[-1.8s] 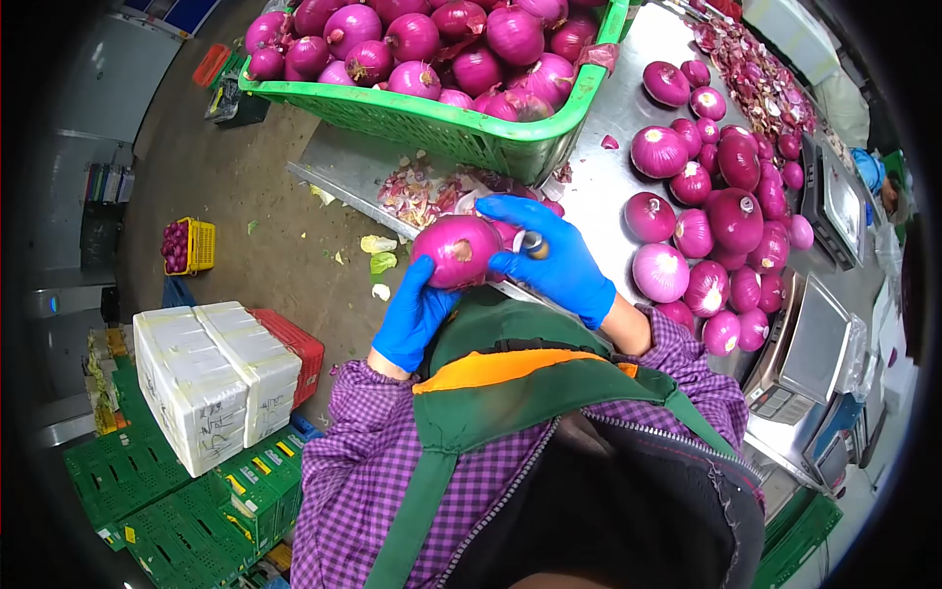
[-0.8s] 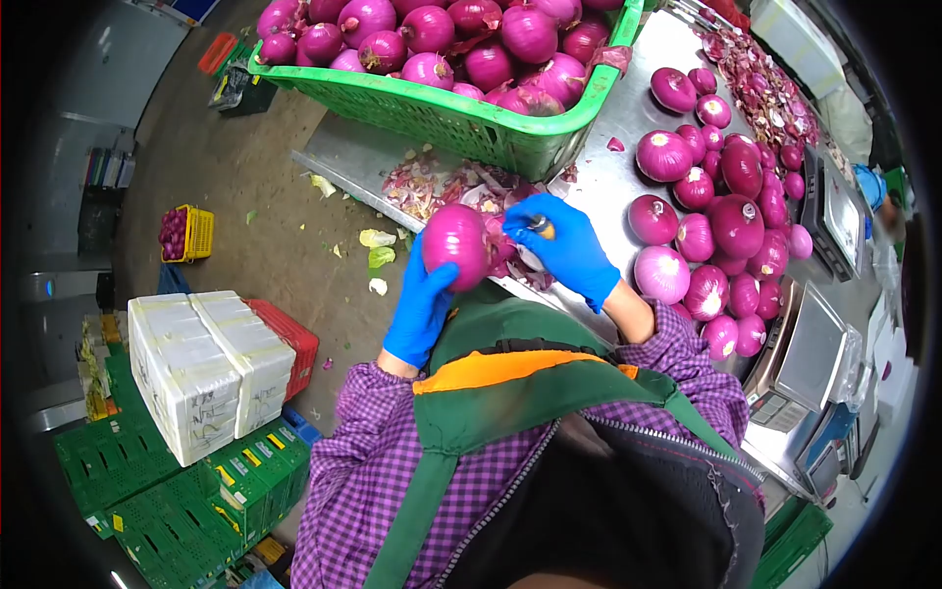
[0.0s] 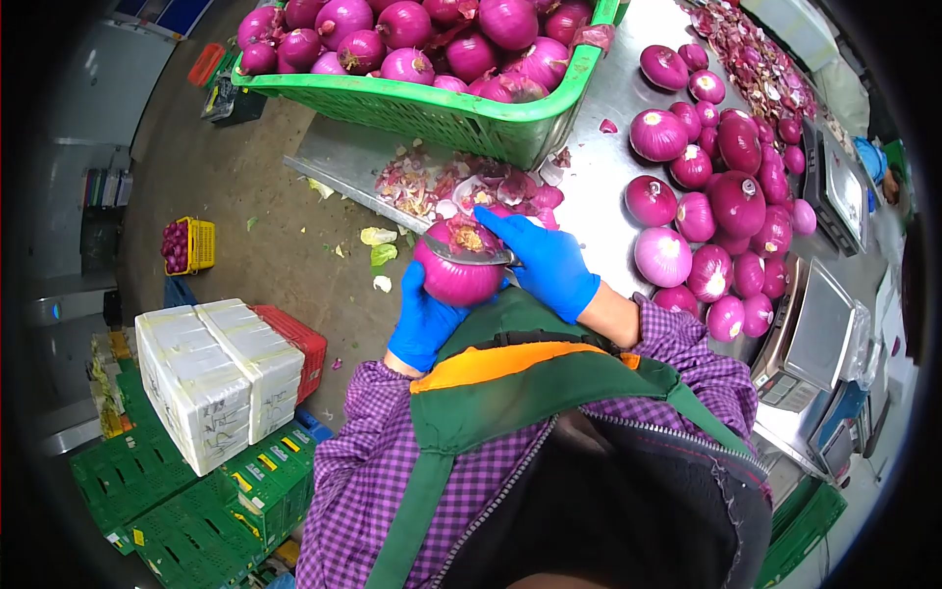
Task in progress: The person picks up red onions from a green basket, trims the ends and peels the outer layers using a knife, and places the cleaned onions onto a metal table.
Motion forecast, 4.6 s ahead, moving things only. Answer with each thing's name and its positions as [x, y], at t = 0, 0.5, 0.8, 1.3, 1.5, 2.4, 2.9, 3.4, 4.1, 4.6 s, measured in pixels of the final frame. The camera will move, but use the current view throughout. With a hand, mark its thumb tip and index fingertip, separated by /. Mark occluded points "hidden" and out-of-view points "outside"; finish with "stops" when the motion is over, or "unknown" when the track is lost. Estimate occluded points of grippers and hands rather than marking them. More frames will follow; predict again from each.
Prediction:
curved knife with wooden handle: [478, 255] [566, 231] [504, 233] [513, 237] [527, 230] [542, 228] [690, 266] [694, 248] [651, 246] [538, 198]
red onion: [461, 262] [443, 294] [453, 264] [463, 269] [434, 263] [460, 260] [619, 200] [702, 107] [703, 89] [703, 89]
red onion: [508, 21] [508, 21] [508, 21] [508, 21] [508, 21] [508, 21] [508, 21] [508, 21] [511, 24] [380, 134]
left hand: [408, 259]/[463, 236] [395, 310]/[441, 257] [435, 283]/[424, 231] [456, 289]/[445, 235] [434, 295]/[405, 225] [448, 278]/[441, 225] [662, 226]/[630, 161] [731, 121]/[705, 82] [521, 48]/outside [384, 181]/[344, 88]
right hand: [510, 259]/[482, 211] [568, 239]/[562, 209] [470, 250]/[464, 201] [486, 242]/[484, 233] [508, 229]/[507, 212] [510, 233]/[498, 213] [659, 253]/[652, 246] [653, 259]/[651, 249] [628, 254]/[612, 234] [539, 221]/[532, 151]

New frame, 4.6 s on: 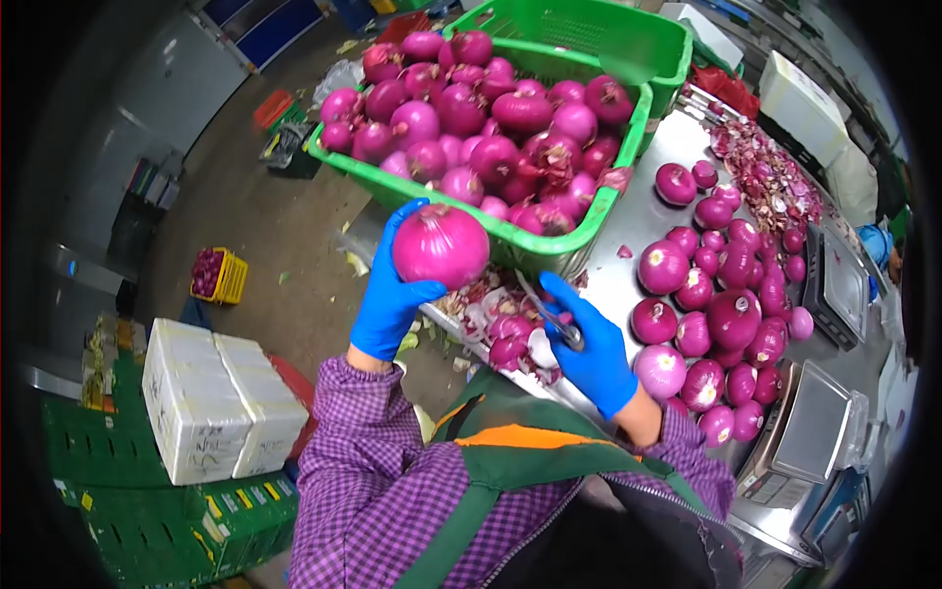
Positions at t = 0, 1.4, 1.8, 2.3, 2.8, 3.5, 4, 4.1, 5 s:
curved knife with wooden handle: [551, 315] [519, 340] [477, 352] [544, 330] [494, 344] [559, 373] [557, 359] [556, 356] [550, 313]
red onion: [440, 247] [437, 327] [458, 347] [449, 359] [465, 348] [613, 315] [715, 271] stops
red onion: [495, 159] [495, 159] [495, 159] [495, 159] [495, 159] [495, 159] [495, 159] [495, 159] [474, 234]
left hand: [442, 288]/[418, 203] [408, 341]/[447, 311] [425, 358]/[454, 329] [429, 384]/[453, 344] [445, 358]/[451, 321] [629, 331]/[622, 278] [727, 288]/[721, 249] [733, 303]/[734, 268] [487, 259]/[472, 197]
right hand: [549, 333]/[551, 279] [502, 341]/[502, 310] [504, 360]/[487, 316] [538, 338]/[535, 308] [500, 355]/[487, 315] [552, 381]/[553, 364] [570, 390]/[571, 380] [571, 381]/[569, 370] [551, 327]/[558, 276]

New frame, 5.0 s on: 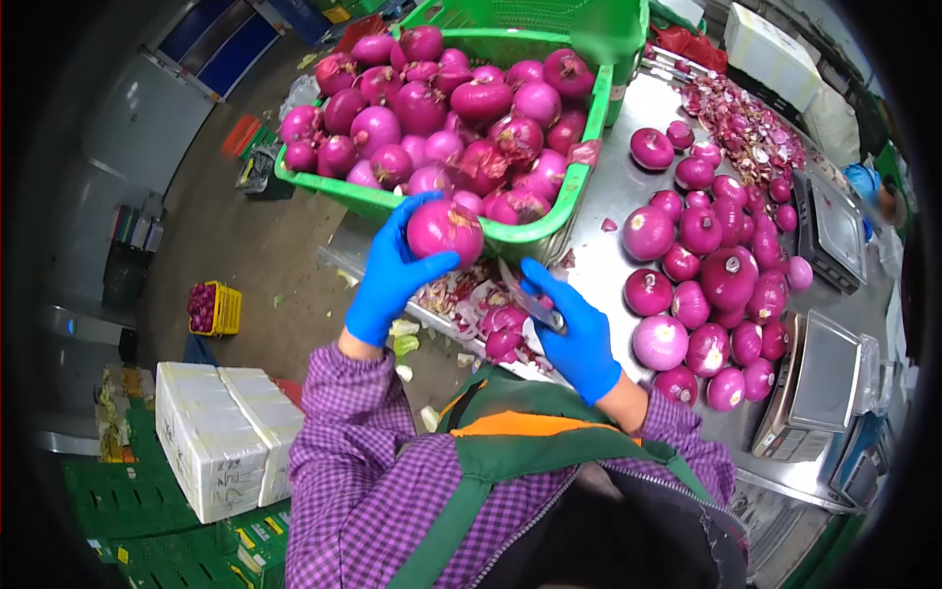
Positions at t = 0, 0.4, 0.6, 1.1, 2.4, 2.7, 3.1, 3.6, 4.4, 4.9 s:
curved knife with wooden handle: [533, 303] [448, 343] [456, 358] [507, 330] [492, 328] [495, 339] [529, 314] [536, 329] [546, 350] [570, 346]
red onion: [445, 234] [432, 342] [441, 360] [427, 352] [462, 343] [466, 349] [480, 369] [727, 229] [726, 218] [726, 218]
large red onion: [481, 100] [481, 100] [481, 100] [481, 100] [481, 100] [481, 100] [481, 100] [481, 100] [490, 95] [413, 88]
left hand: [458, 259]/[435, 197] [438, 372]/[415, 306] [442, 389]/[428, 328] [385, 355]/[426, 328] [438, 358]/[460, 330] [428, 335]/[482, 330] [503, 378]/[504, 342] [757, 253]/[732, 205] [493, 117]/[497, 76] [342, 93]/[391, 68]
right hand: [537, 317]/[534, 265] [481, 346]/[452, 304] [488, 351]/[454, 316] [505, 341]/[489, 307] [512, 342]/[499, 298] [511, 348]/[499, 306] [535, 338]/[522, 307] [553, 365]/[548, 352] [555, 357]/[547, 346] [560, 356]/[555, 329]

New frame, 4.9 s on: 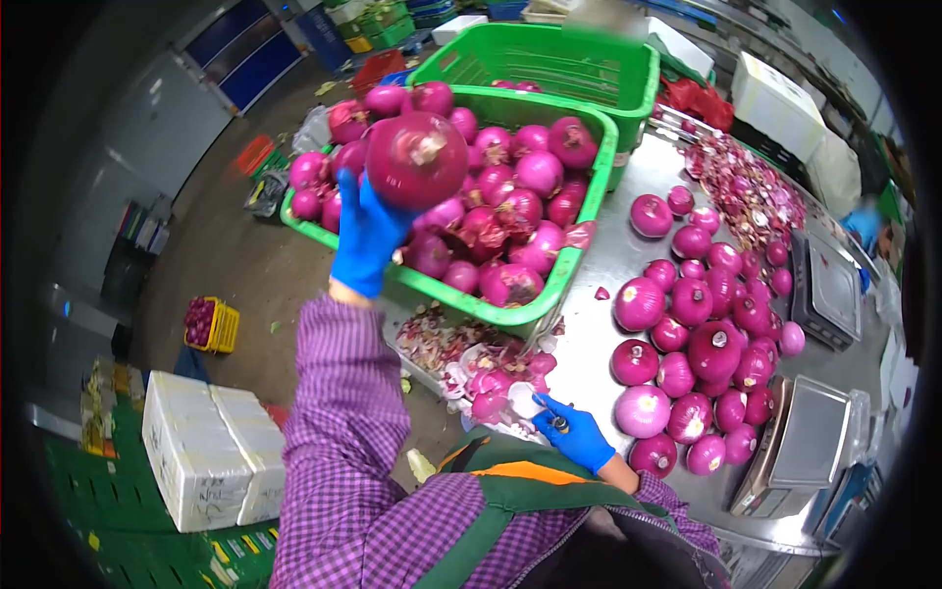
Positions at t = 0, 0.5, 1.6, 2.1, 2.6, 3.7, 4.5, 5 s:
curved knife with wooden handle: [551, 415] [451, 407] [513, 416] [503, 454] [479, 470] [532, 431] [492, 459] [485, 472]
large red onion: [417, 161] [427, 397] [463, 472] [451, 441] [463, 467] [466, 469] [452, 458] [468, 463]
left hand: [346, 170]/[396, 140] [435, 437]/[395, 370] [416, 433]/[474, 439] [452, 496]/[438, 417] [438, 503]/[445, 443] [428, 495]/[450, 457] [391, 444]/[456, 433] [429, 429]/[481, 433]
right hand: [540, 424]/[538, 399] [486, 415]/[460, 366] [512, 430]/[494, 401] [497, 417]/[472, 435] [514, 469]/[479, 433] [533, 450]/[524, 423] [512, 457]/[487, 428] [520, 456]/[482, 426]

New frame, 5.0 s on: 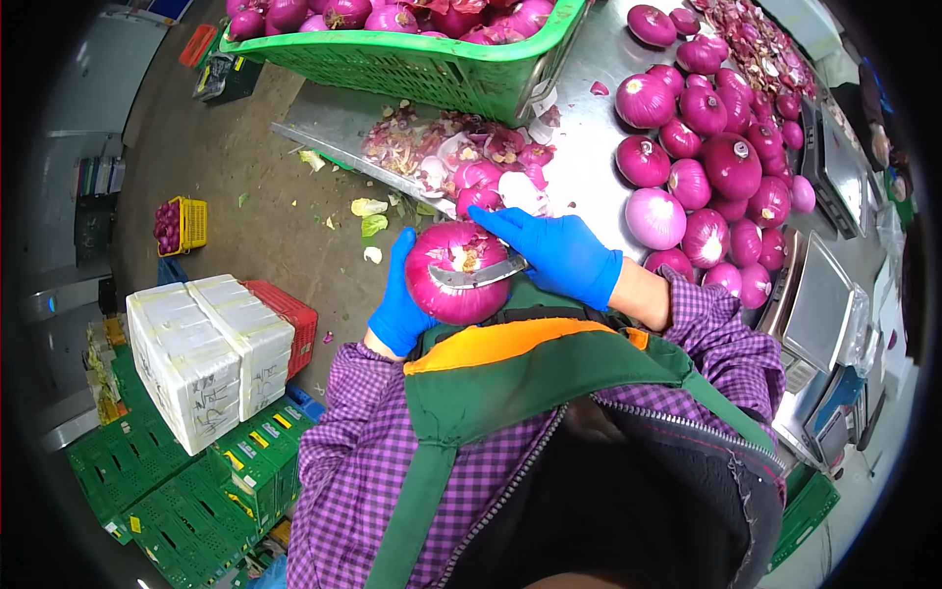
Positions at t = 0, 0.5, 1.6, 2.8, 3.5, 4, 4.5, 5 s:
curved knife with wooden handle: [483, 274] [529, 203] [474, 238] [516, 220] [522, 199] [672, 213] [712, 223] [668, 122]
large red onion: [458, 272] [459, 286] [436, 232] [447, 221] [477, 225] [601, 204] [726, 71] [691, 43]
left hand: [405, 228]/[472, 227] [406, 241]/[485, 242] [423, 269]/[408, 201] [459, 246]/[423, 185] [513, 266]/[458, 180] [660, 265]/[644, 136] [754, 104]/[736, 46] [610, 161]/[607, 155]
right hand: [524, 252]/[473, 206] [554, 209]/[526, 161] [509, 238]/[480, 180] [486, 231]/[483, 204] [520, 221]/[517, 209] [660, 198]/[658, 196] [673, 215]/[678, 211] [642, 135]/[619, 129]

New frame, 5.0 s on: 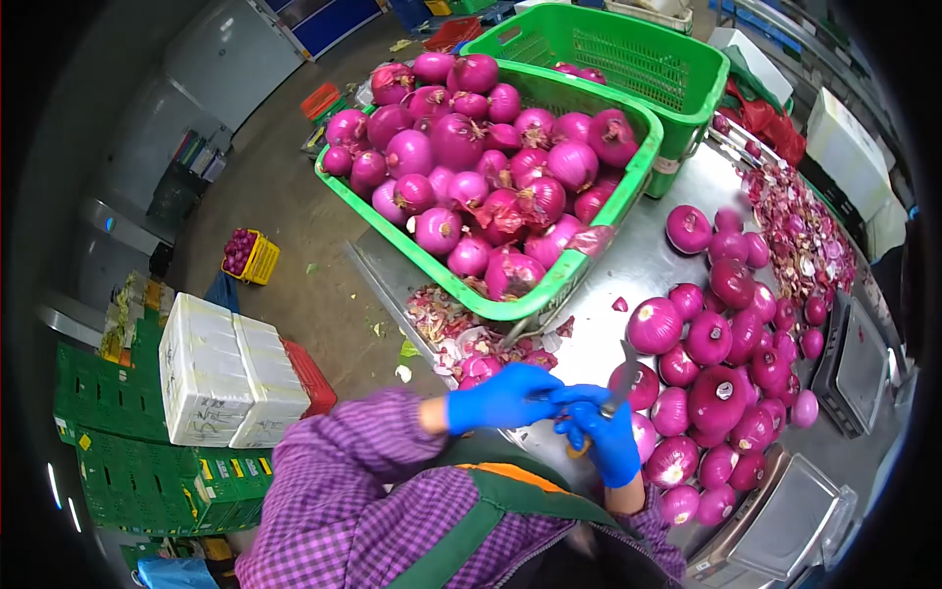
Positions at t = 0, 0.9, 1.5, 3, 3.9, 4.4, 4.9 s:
curved knife with wooden handle: [621, 386] [506, 370] [378, 341] [512, 416] [433, 417] [495, 380] [496, 385]
red onion: [456, 140] [456, 129] [376, 343] [422, 444] [429, 439] [421, 440] [417, 433]
left hand: [559, 409]/[565, 400] [461, 160]/[445, 102] [363, 374]/[358, 307] [391, 475]/[419, 423] [422, 471]/[425, 398] [416, 477]/[417, 405] [423, 475]/[403, 398]
right hand: [588, 398]/[575, 385] [467, 387]/[467, 378] [374, 370]/[370, 327] [498, 417]/[498, 398] [425, 455]/[444, 428] [483, 404]/[497, 405] [491, 413]/[502, 391]

